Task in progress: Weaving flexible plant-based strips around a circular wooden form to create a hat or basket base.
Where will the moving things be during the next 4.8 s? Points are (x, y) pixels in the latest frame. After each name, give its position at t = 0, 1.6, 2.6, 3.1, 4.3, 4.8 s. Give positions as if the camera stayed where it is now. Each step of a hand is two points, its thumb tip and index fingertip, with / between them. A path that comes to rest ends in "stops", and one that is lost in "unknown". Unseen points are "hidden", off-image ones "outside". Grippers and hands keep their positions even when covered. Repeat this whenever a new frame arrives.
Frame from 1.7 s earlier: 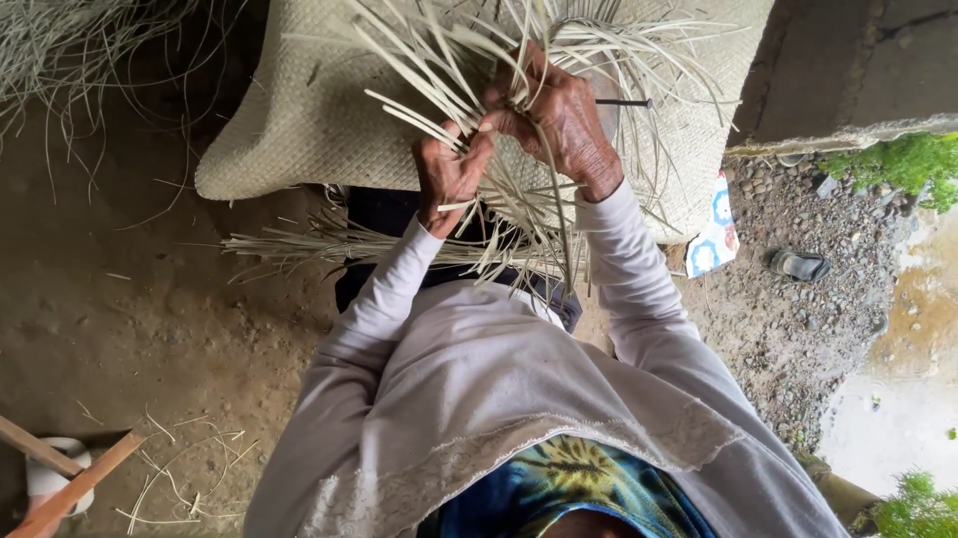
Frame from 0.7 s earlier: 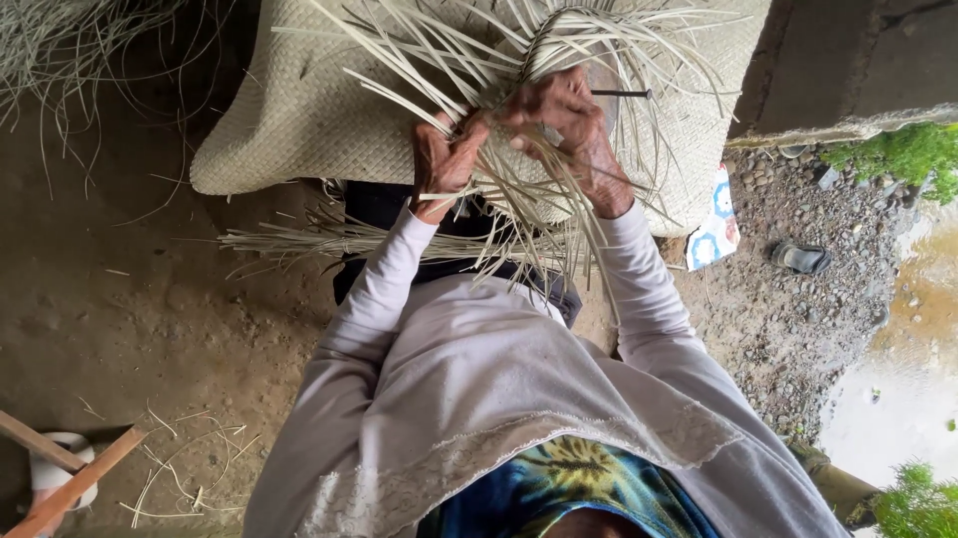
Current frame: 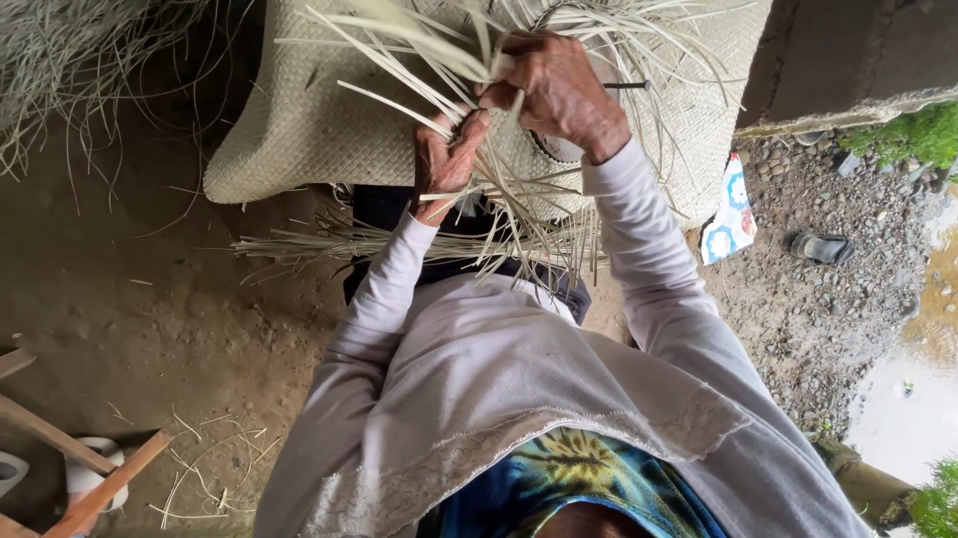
left hand: (486, 124)/(481, 111) (488, 109)/(473, 127) (474, 102)/(473, 112) (492, 101)/(479, 117) (466, 106)/(479, 110) (476, 111)/(472, 112)
right hand: (485, 85)/(503, 89) (500, 105)/(504, 111) (481, 70)/(502, 68) (511, 114)/(515, 101) (506, 61)/(503, 61) (511, 60)/(520, 72)

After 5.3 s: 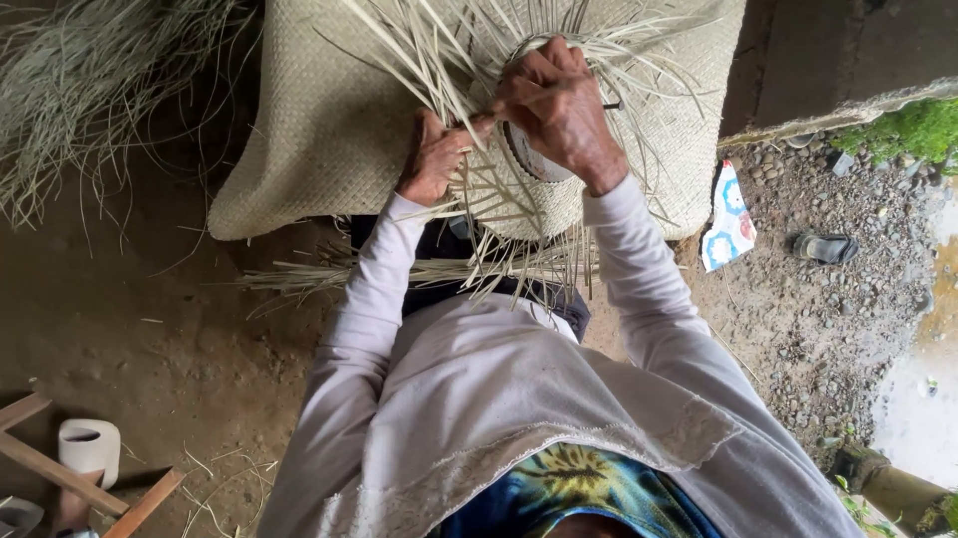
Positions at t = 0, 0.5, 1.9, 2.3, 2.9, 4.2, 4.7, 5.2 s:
partly woven straw hat with loose strips: (504, 126) (501, 128) (498, 125) (500, 128) (502, 129) (492, 148) (488, 148) (486, 155)
left hand: (444, 129)/(466, 121) (439, 129)/(436, 130) (478, 135)/(438, 94) (480, 133)/(483, 122) (488, 125)/(483, 124) (464, 195)/(450, 155) (438, 196)/(443, 190) (445, 195)/(444, 185)
right hand: (487, 96)/(503, 107) (475, 106)/(483, 100) (514, 90)/(518, 96) (482, 63)/(498, 63) (494, 98)/(493, 97) (396, 277)/(398, 264) (500, 138)/(489, 121) (463, 142)/(470, 103)

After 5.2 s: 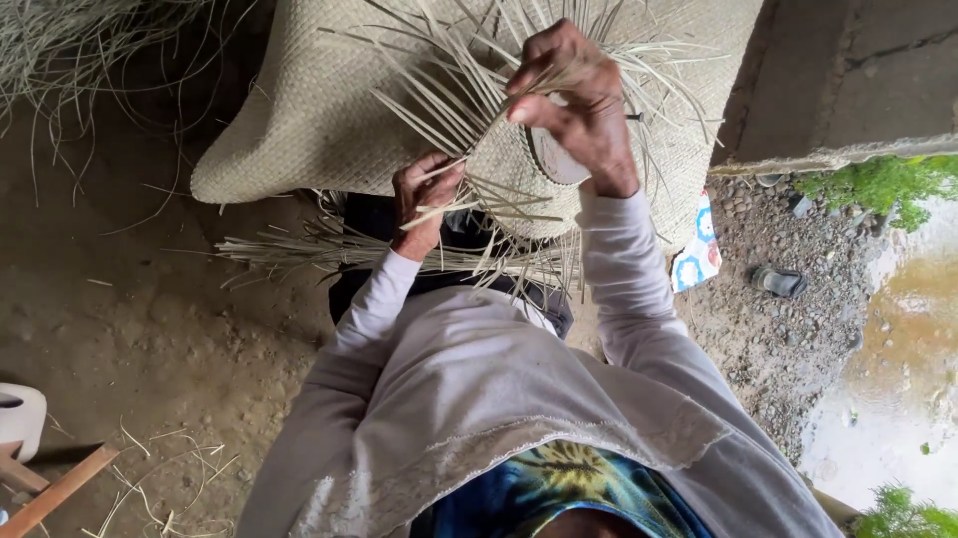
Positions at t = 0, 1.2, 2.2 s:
left hand: (460, 173)/(459, 163) (431, 167)/(446, 153) (473, 146)/(473, 144)
right hand: (500, 115)/(514, 76) (474, 150)/(474, 143) (484, 147)/(480, 146)

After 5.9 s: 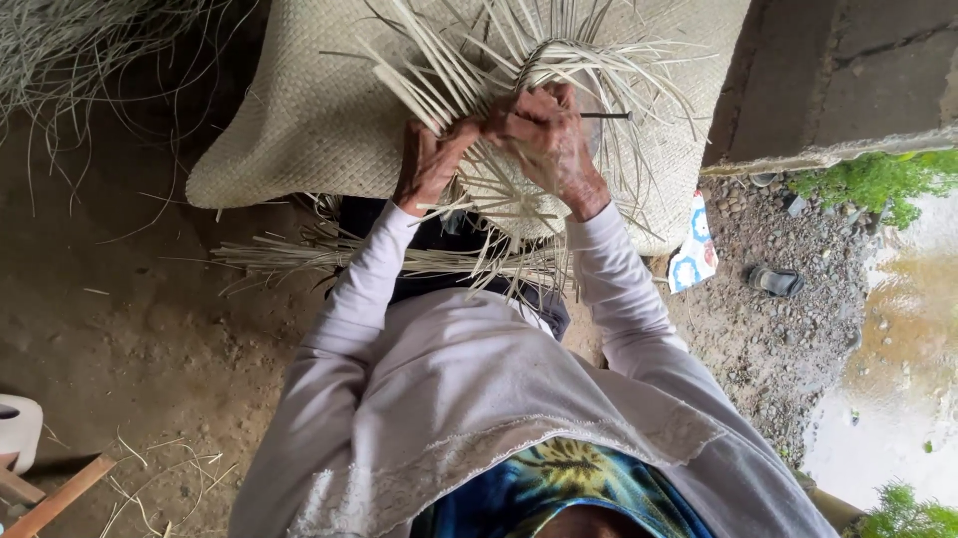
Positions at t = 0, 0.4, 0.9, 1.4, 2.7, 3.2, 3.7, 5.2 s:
left hand: (436, 129)/(474, 120) (474, 135)/(465, 133) (468, 137)/(468, 133) (485, 124)/(451, 134) (488, 133)/(485, 125) (486, 132)/(477, 133) (481, 130)/(490, 120) (494, 131)/(497, 119)
right hand: (485, 131)/(487, 131) (471, 110)/(489, 95) (511, 99)/(496, 96) (487, 123)/(496, 129) (485, 108)/(507, 108) (489, 98)/(504, 95) (503, 116)/(509, 124) (511, 170)/(502, 175)

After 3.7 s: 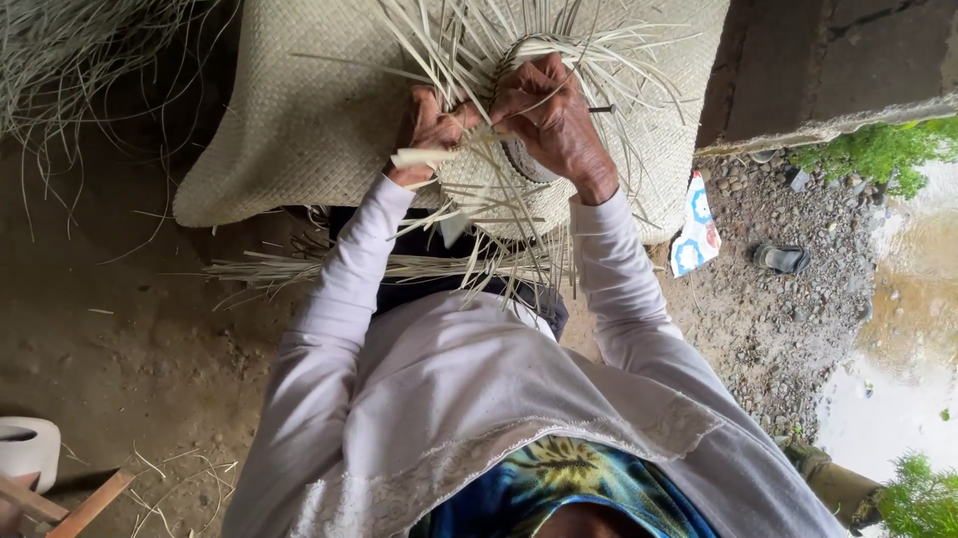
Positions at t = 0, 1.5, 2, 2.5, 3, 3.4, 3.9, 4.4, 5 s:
partly woven straw hat with loose strips: (498, 127) (500, 127) (502, 128) (506, 129) (507, 133) (506, 139) (508, 146) (502, 139) (496, 141)
left hand: (471, 127)/(480, 117) (483, 128)/(486, 116) (491, 135)/(491, 131) (450, 100)/(485, 113) (452, 143)/(492, 126) (475, 140)/(490, 132) (501, 133)/(514, 137) (479, 126)/(413, 142) (434, 171)/(435, 186)
right hand: (489, 113)/(495, 121) (500, 169)/(490, 174) (525, 101)/(531, 106) (469, 31)/(494, 29) (472, 240)/(466, 241) (480, 157)/(499, 107) (494, 149)/(503, 131) (405, 220)/(408, 210) (457, 202)/(425, 197)

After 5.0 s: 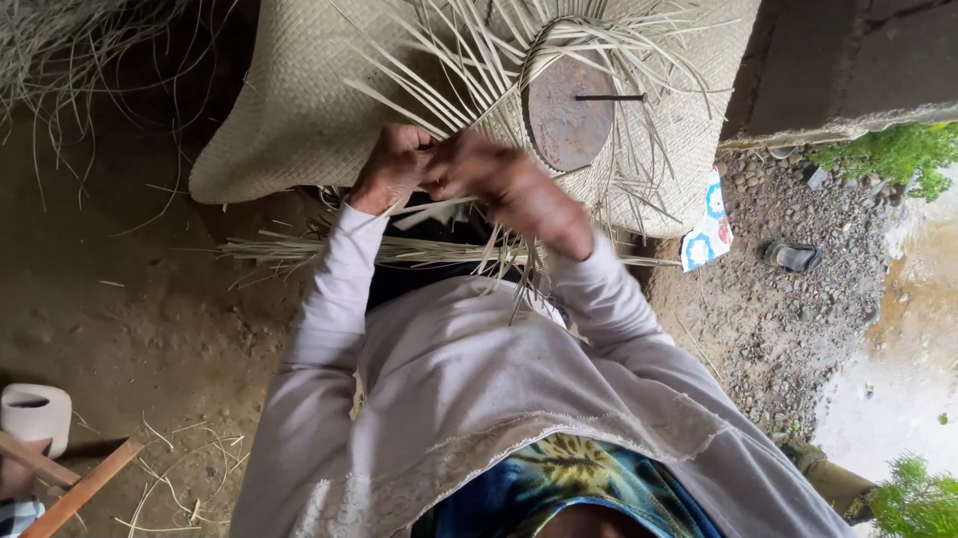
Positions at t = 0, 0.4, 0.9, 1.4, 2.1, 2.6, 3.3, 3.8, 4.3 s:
left hand: (447, 150)/(447, 166) (460, 162)/(459, 158) (449, 164)/(450, 163) (443, 156)/(438, 143) (459, 151)/(458, 139) (450, 146)/(454, 146) (466, 145)/(464, 143) (470, 134)/(464, 137) (463, 129)/(467, 127)
right hand: (471, 183)/(438, 177) (480, 123)/(478, 113) (481, 127)/(471, 121) (458, 153)/(439, 127) (452, 121)/(466, 109) (466, 155)/(461, 146) (466, 108)/(483, 104) (473, 127)/(489, 117) (487, 116)/(490, 124)

